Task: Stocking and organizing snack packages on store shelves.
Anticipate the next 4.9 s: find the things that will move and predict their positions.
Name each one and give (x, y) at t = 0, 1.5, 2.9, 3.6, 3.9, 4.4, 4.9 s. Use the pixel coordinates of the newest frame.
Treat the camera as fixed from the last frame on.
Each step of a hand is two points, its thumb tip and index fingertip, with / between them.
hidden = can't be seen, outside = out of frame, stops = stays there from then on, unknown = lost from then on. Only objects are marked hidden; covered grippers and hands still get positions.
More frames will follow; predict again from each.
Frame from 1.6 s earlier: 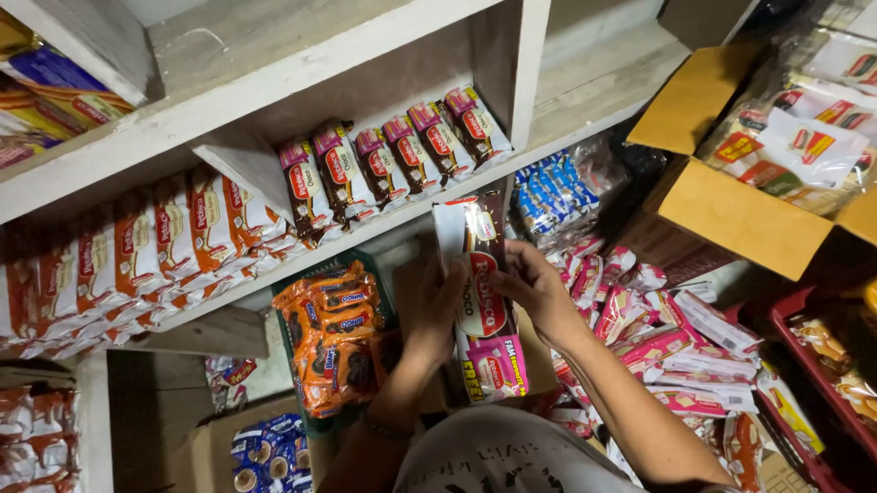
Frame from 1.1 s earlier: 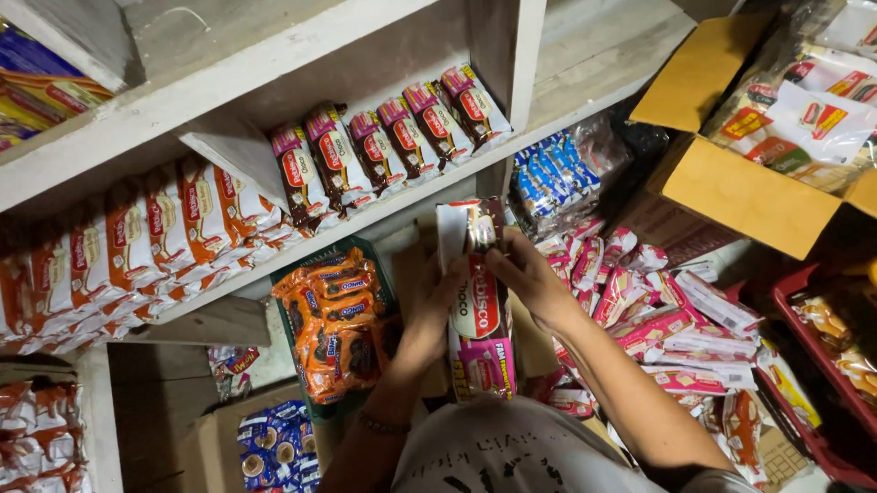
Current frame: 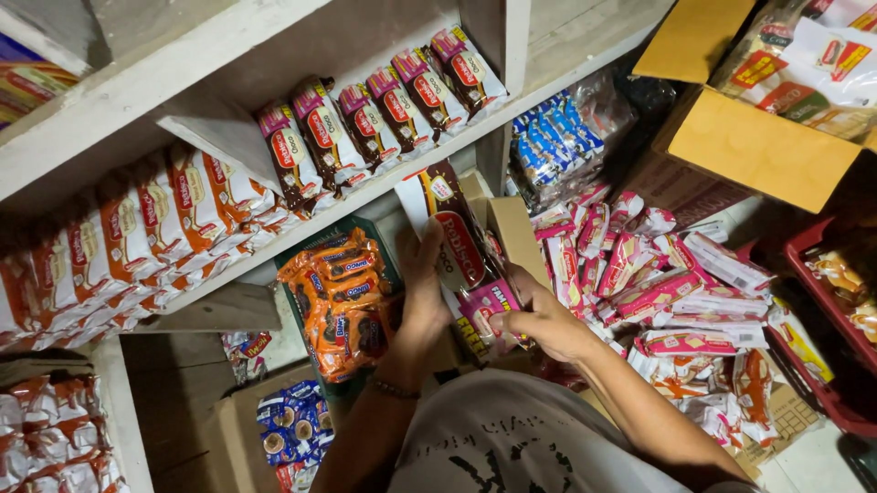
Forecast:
brown, white and pink Rebisco Choco pack: (462, 263) (508, 251) (481, 251) (467, 288) (472, 282) (479, 271) (493, 278)
left hand: (433, 223)/(439, 215) (425, 260)/(428, 246) (482, 315)/(464, 269) (449, 295)/(487, 308) (454, 296)/(487, 305) (478, 332)/(478, 289) (487, 339)/(488, 297)
right hand: (496, 321)/(486, 270) (548, 260)/(524, 252) (477, 253)/(485, 212) (470, 267)/(462, 271) (469, 268)/(466, 256) (486, 269)/(483, 224) (495, 237)/(498, 207)

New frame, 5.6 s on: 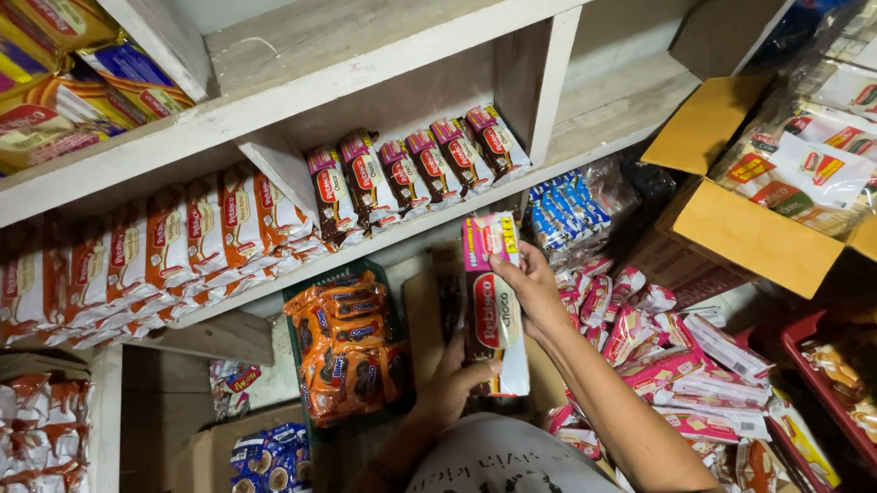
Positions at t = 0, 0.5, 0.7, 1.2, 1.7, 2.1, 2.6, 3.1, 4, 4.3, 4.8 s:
brown, white and pink Rebisco Choco pack: (495, 304) (454, 212) (471, 170) (487, 101) (426, 156) (406, 200) (438, 226) (443, 243) (460, 235) (450, 233) (450, 238)
left hand: (493, 366)/(492, 324) (462, 289)/(448, 254) (472, 273)/(441, 199) (502, 256)/(468, 155) (396, 194)/(390, 133) (358, 178)/(357, 118) (288, 75)/(320, 7) (330, 133)/(334, 133) (352, 147)/(354, 137) (318, 103)/(328, 113) (373, 127)/(376, 118)
right hand: (495, 260)/(501, 245) (472, 242)/(471, 173) (459, 247)/(478, 145) (490, 154)/(507, 54) (441, 196)/(467, 95) (416, 252)/(449, 127) (449, 308)/(486, 182) (463, 317)/(496, 194) (477, 308)/(512, 196) (473, 309)/(508, 189) (472, 312)/(505, 194)

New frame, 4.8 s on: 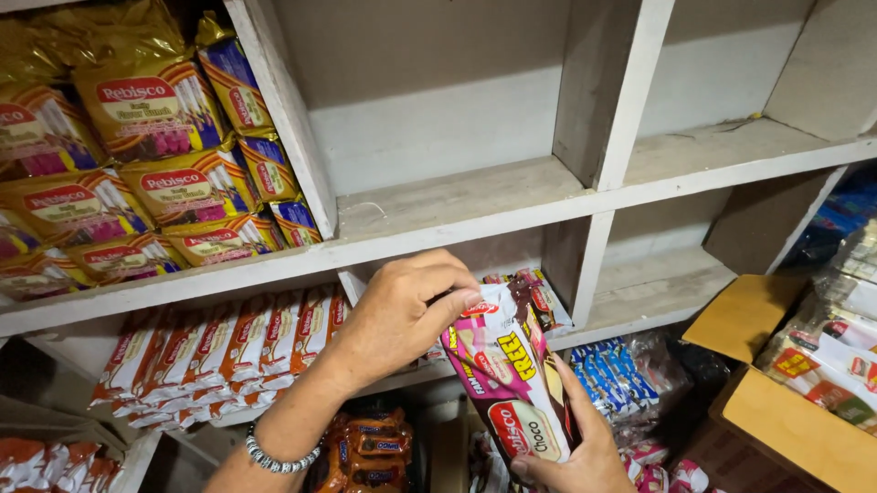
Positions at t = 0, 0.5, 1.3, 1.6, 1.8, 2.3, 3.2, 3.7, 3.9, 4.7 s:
brown, white and pink Rebisco Choco pack: (507, 383) (505, 383) (487, 401) (492, 397) (517, 374) (540, 311) (539, 320) (548, 331) (549, 334) (557, 375)
left hand: (473, 298)/(473, 292) (463, 274)/(459, 273) (492, 275)/(475, 274) (529, 270)/(499, 264) (508, 219)/(493, 216) (522, 425)/(521, 364) (525, 434)/(521, 376) (528, 441)/(521, 383) (528, 445)/(520, 384) (555, 449)/(545, 430)
right hand: (515, 460)/(551, 356) (512, 463)/(551, 358) outside/(529, 392) outside/(524, 389) (510, 471)/(541, 369) (561, 354)/(556, 316) (555, 360)/(546, 321) (536, 393)/(551, 341) (533, 396)/(551, 344) (566, 402)/(557, 382)

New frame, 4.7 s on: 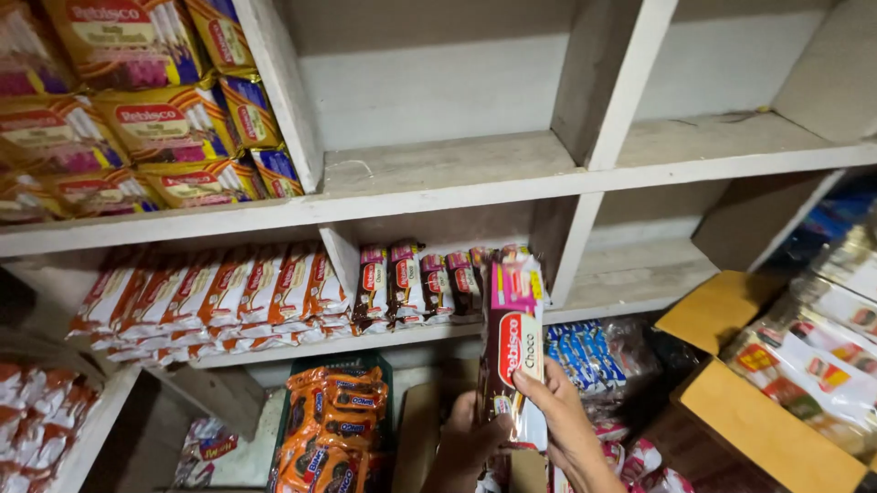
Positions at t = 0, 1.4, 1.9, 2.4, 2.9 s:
brown, white and pink Rebisco Choco pack: (515, 349) (449, 268) (449, 276) (444, 268) (443, 264)
left hand: (504, 419)/(499, 401) (456, 295)/(451, 296) (448, 252)/(447, 247) (449, 246)/(448, 239) (447, 242)/(446, 237)
right hand: (517, 376)/(514, 356) (453, 265)/(468, 268) (447, 275)/(461, 270) (436, 282)/(452, 258) (435, 279)/(457, 257)

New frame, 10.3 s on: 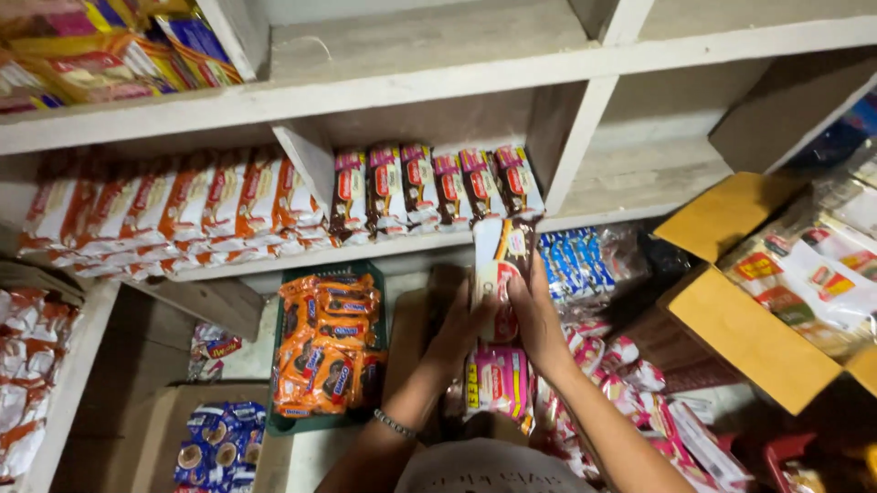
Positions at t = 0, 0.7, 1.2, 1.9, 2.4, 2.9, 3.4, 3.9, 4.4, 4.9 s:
brown, white and pink Rebisco Choco pack: (500, 318) (526, 315) (521, 317) (501, 334) (491, 342) (493, 350) (483, 344) (475, 365) (524, 321) (517, 294)
left hand: (493, 299)/(495, 270) (534, 322)/(523, 285) (527, 336)/(518, 286) (501, 374)/(487, 295) (486, 372)/(470, 305) (499, 384)/(498, 315) (485, 373)/(496, 310) (462, 382)/(502, 340) (451, 227)/(445, 214) (510, 265)/(518, 252)
right hand: (514, 278)/(521, 241) (541, 257)/(554, 232) (549, 272)/(568, 224) (575, 287)/(571, 283) (568, 269)/(563, 266) (554, 280)/(548, 284) (553, 295)/(557, 257) (505, 416)/(506, 311) (534, 374)/(533, 304) (515, 346)/(520, 289)

